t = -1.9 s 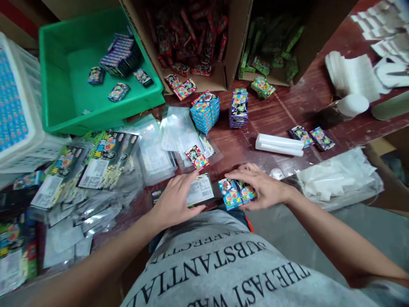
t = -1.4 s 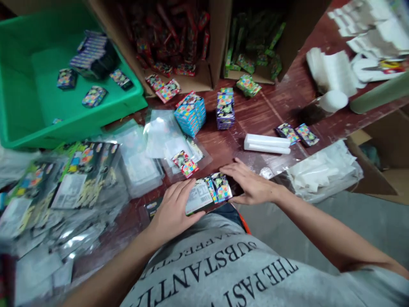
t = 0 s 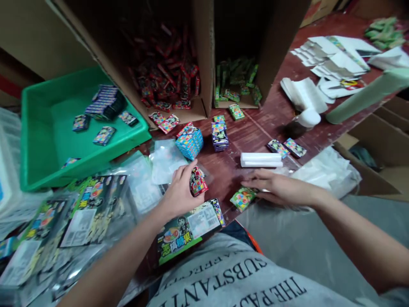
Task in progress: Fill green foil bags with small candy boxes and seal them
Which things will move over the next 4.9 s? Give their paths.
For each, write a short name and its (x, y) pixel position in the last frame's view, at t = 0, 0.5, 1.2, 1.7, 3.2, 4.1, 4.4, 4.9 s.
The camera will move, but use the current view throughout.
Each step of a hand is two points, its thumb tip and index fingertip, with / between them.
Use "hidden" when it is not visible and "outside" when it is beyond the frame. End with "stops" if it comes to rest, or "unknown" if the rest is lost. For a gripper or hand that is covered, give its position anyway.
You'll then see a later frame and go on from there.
green foil bag: (190, 228) (190, 228) (197, 219) (203, 211) (197, 226) (200, 220) (203, 217) (206, 229)
red candy box: (198, 182) (225, 187) (222, 203) (219, 198) hidden hidden hidden hidden
green candy box: (243, 198) (239, 189) (234, 197) (231, 195) hidden hidden hidden hidden
curled white sticker sheet: (261, 159) (261, 159) (261, 159) (261, 159) (261, 159) (261, 159) (259, 165) (225, 170)
left hand: (202, 192)/(200, 163) (225, 199)/(226, 175) (211, 226)/(208, 194) (215, 219)/(211, 193) (192, 196)/(192, 195) (196, 191)/(194, 192) (199, 187)/(198, 185) (235, 193)/(219, 164)
right hand: (260, 192)/(242, 182) (238, 205)/(237, 168) (231, 219)/(214, 187) (243, 205)/(223, 185) (206, 197)/(205, 194) (234, 180)/(230, 163) (256, 163)/(255, 160) (235, 167)/(225, 167)

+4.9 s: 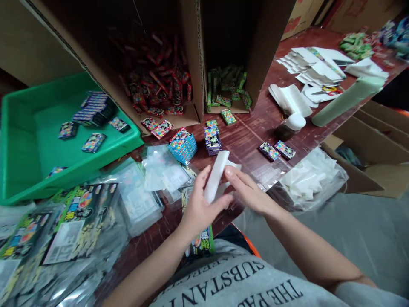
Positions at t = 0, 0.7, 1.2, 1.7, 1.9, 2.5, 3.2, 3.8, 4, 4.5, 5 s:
green foil bag: (199, 232) (199, 232) (199, 232) (199, 232) (199, 232) (199, 232) (194, 222) (184, 246) (180, 249) (170, 257) (150, 238)
curled white sticker sheet: (217, 175) (213, 187) (226, 169) (223, 205) (219, 197) (219, 192) (219, 174) stops
left hand: (228, 197)/(212, 169) (207, 183)/(204, 178) (222, 185)/(214, 174) (215, 195)/(214, 182) (208, 188)/(204, 181) (208, 179)/(204, 179) (192, 188)/(190, 176) (180, 220)/(181, 210) (176, 224)/(176, 213) (164, 247)/(165, 218) (127, 247)/(115, 230)
right hand: (227, 172)/(218, 172) (242, 199)/(231, 172) (219, 199)/(228, 176) (233, 185)/(233, 181) (232, 187)/(235, 182) (242, 174)/(240, 175) (245, 158)/(250, 142) (184, 221)/(174, 181) (184, 220)/(171, 186) (195, 229)/(196, 179) (191, 209)/(208, 178)

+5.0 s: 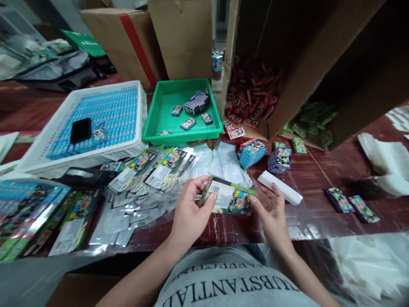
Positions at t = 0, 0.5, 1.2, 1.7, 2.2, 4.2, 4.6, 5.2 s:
green foil bag: (228, 197) (232, 209) (237, 217) (237, 217) (239, 224) hidden hidden hidden
green foil bag: (164, 168) (164, 168) (164, 168) (164, 168) (164, 168) (201, 203) (190, 221) (212, 192)
left hand: (213, 193)/(208, 179) (221, 207)/(219, 196) (227, 195)/(225, 190) (231, 195)/(230, 196) (233, 202)/(234, 202) (198, 211)/(200, 208) (196, 219)/(196, 210) (202, 191)/(201, 190)
right hand: (255, 198)/(271, 183) (251, 193)/(272, 169) (249, 202)/(266, 174) (247, 195)/(260, 169) (243, 204)/(242, 202) unknown

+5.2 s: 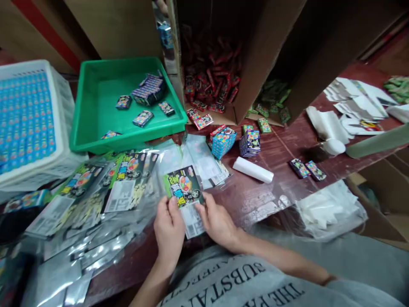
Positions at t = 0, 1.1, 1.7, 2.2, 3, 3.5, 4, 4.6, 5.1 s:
green foil bag: (187, 199) (204, 196) (207, 201) (215, 208) (218, 209) (211, 211) stops
blue candy box: (223, 136) (238, 179) (239, 198) (246, 204) (231, 206) hidden hidden hidden hidden
purple candy box: (252, 139) (264, 184) (251, 200) (262, 205) (240, 205) hidden hidden hidden hidden
red candy box: (217, 131) (217, 131) (217, 131) (217, 131) (217, 131) (216, 127) (203, 123) (256, 187) (252, 194)
green candy box: (248, 129) (248, 129) (248, 129) (248, 129) (248, 129) (248, 129) (287, 132) (280, 191) (280, 192)
left hand: (175, 200)/(175, 198) (245, 185)/(245, 157) (195, 210)/(222, 204) (210, 223)/(219, 192) (211, 223)/(221, 195) (209, 129)/(222, 123) (207, 135)/(210, 109) (270, 190)/(254, 182) (258, 189)/(266, 190)
right hand: (199, 202)/(199, 191) (261, 175)/(261, 180) (247, 216)/(239, 186) (255, 224)/(244, 192) (246, 226)/(240, 200) (261, 142)/(258, 121) (277, 145)/(286, 119) (275, 204)/(278, 183) (277, 207)/(278, 181)

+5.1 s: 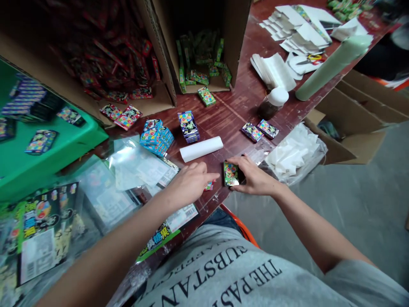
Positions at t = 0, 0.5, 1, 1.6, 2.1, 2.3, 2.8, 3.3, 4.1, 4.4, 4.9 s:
green foil bag: (166, 229) (166, 229) (163, 218) (160, 224) (172, 217) (173, 215) (174, 209) (175, 222) (169, 219) (169, 220) (174, 218)
red candy box: (208, 184) (216, 188) (212, 183) (213, 185) (196, 197) (198, 195) hidden hidden hidden hidden hidden
green candy box: (231, 173) (232, 165) (220, 168) (224, 183) (202, 196) (203, 194) (194, 195) (175, 186) hidden hidden hidden
left hand: (208, 180)/(218, 176) (213, 194)/(213, 181) (213, 196)/(206, 164) (204, 214)/(193, 175) (183, 228)/(176, 197) (183, 227)/(176, 196) (182, 221)/(172, 190) unknown
right hand: (232, 189)/(226, 162) (231, 177)/(227, 150) (225, 191)/(223, 161) (222, 201)/(204, 172) (207, 216)/(185, 183) (214, 209)/(193, 180) (208, 205)/(185, 185) (185, 194)/(178, 185) (179, 193)/(175, 185) (173, 190)/(178, 189) (204, 158)/(200, 143)

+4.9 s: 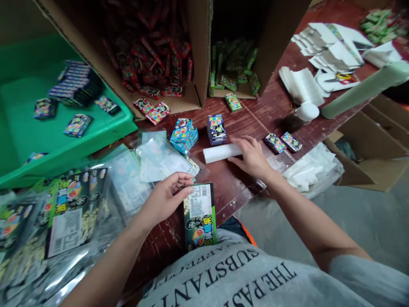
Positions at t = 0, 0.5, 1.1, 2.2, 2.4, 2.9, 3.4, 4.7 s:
green foil bag: (199, 216) (206, 217) (206, 217) (198, 228) (197, 229) (171, 233) (177, 201) (162, 209)
curled white sticker sheet: (222, 153) (214, 172) (215, 175) (203, 197) stops
left hand: (194, 189)/(194, 185) (209, 175)/(206, 177) (204, 176)/(201, 171) (192, 202)/(192, 195) (191, 204)/(190, 197) (157, 216)/(153, 190) (157, 228)/(147, 223) unknown
right hand: (230, 161)/(229, 146) (227, 193)/(220, 191) (226, 165)/(226, 166) (198, 196)/(179, 170) (198, 197)/(182, 170) (204, 206)/(206, 164) (196, 195)/(217, 161) (193, 196)/(206, 144)

